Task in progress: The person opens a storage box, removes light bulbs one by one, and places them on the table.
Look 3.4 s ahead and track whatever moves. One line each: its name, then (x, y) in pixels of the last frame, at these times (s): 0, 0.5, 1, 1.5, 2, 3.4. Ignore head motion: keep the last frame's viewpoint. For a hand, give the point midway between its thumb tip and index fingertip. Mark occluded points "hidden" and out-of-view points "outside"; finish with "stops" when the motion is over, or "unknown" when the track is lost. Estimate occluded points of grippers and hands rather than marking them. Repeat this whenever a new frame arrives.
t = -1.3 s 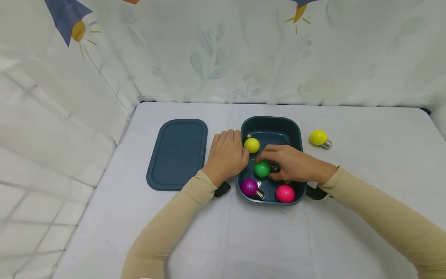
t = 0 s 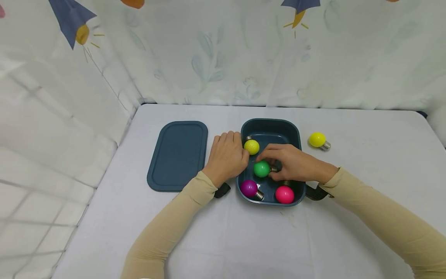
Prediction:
green light bulb: (263, 169) (264, 167) (268, 167) (274, 165) (283, 157) (318, 133)
right hand: (257, 171) (257, 169) (261, 170) (268, 168) (280, 158) (317, 136)

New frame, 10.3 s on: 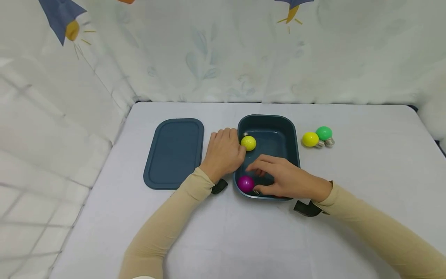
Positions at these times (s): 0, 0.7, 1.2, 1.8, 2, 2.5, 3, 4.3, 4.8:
purple light bulb: (247, 185) (248, 184) (248, 184) (248, 185) (248, 185) (248, 184) (249, 182) (267, 163) (290, 150)
right hand: (246, 183) (243, 186) (244, 186) (244, 187) (244, 188) (244, 186) (244, 184) (264, 166) (289, 153)

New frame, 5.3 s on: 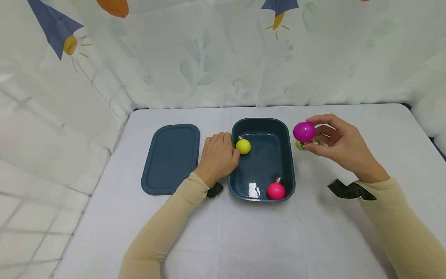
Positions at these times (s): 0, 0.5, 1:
purple light bulb: (304, 133) (320, 123) (329, 119)
right hand: (303, 136) (319, 126) (327, 121)

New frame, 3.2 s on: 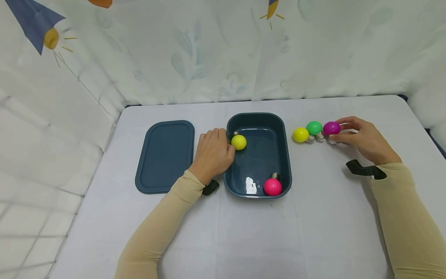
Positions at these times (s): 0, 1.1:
right hand: (328, 130) (338, 121)

